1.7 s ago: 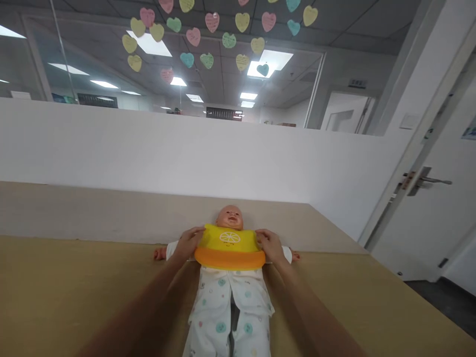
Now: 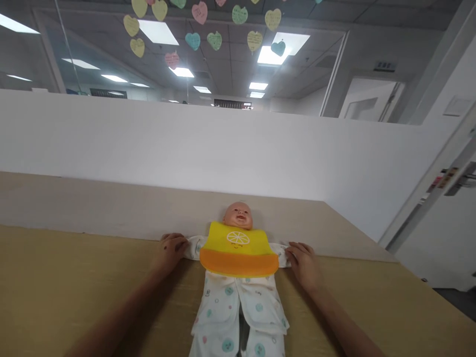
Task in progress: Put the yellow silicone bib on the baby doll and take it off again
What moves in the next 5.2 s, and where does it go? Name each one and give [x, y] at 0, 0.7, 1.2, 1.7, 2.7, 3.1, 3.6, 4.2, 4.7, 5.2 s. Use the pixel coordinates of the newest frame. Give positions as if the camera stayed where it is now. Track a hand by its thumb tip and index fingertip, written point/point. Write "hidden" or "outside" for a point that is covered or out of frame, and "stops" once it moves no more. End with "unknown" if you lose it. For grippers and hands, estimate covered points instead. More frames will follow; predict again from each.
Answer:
left hand: [185, 243]/[187, 244] [181, 241]/[183, 242] [184, 318]/[198, 285] [196, 324]/[204, 297] [191, 316]/[204, 314] [189, 328]/[198, 314] [184, 330]/[194, 322] [184, 331]/[190, 332] [188, 275]/[177, 288] [219, 215]/[220, 220]
right hand: [288, 253]/[284, 254] [293, 252]/[289, 251] [285, 333]/[279, 289] unknown

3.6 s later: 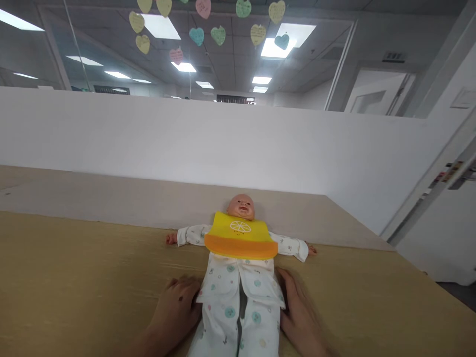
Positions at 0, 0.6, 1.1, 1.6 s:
left hand: [193, 303]/[201, 298] [193, 304]/[198, 306] [196, 256]/[186, 267] [223, 206]/[224, 211]
right hand: [281, 307]/[277, 273] [281, 309]/[274, 275] [291, 257]/[287, 248] [255, 213]/[252, 215]

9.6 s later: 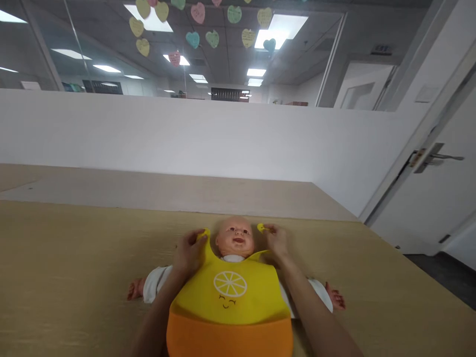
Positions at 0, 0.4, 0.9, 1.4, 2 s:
yellow silicone bib: [230, 302] [233, 291] [243, 300] [357, 296] [309, 223]
left hand: [208, 237]/[207, 234] [213, 234]/[212, 227] [227, 254]/[224, 233] unknown
right hand: [265, 229]/[265, 226] [271, 227]/[271, 228] [255, 250]/[253, 251] [343, 175]/[350, 174] [334, 178]/[336, 177]

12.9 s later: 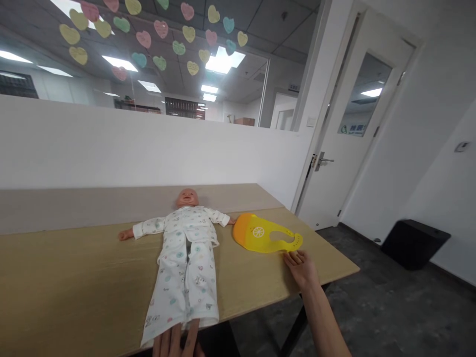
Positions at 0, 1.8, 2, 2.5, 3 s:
yellow silicone bib: [261, 234] [197, 290] [196, 242] [193, 222] [191, 225]
right hand: [296, 254]/[299, 253] [221, 227]/[213, 225] [212, 193]/[203, 197] [201, 186]/[199, 187] [201, 198]/[203, 201]

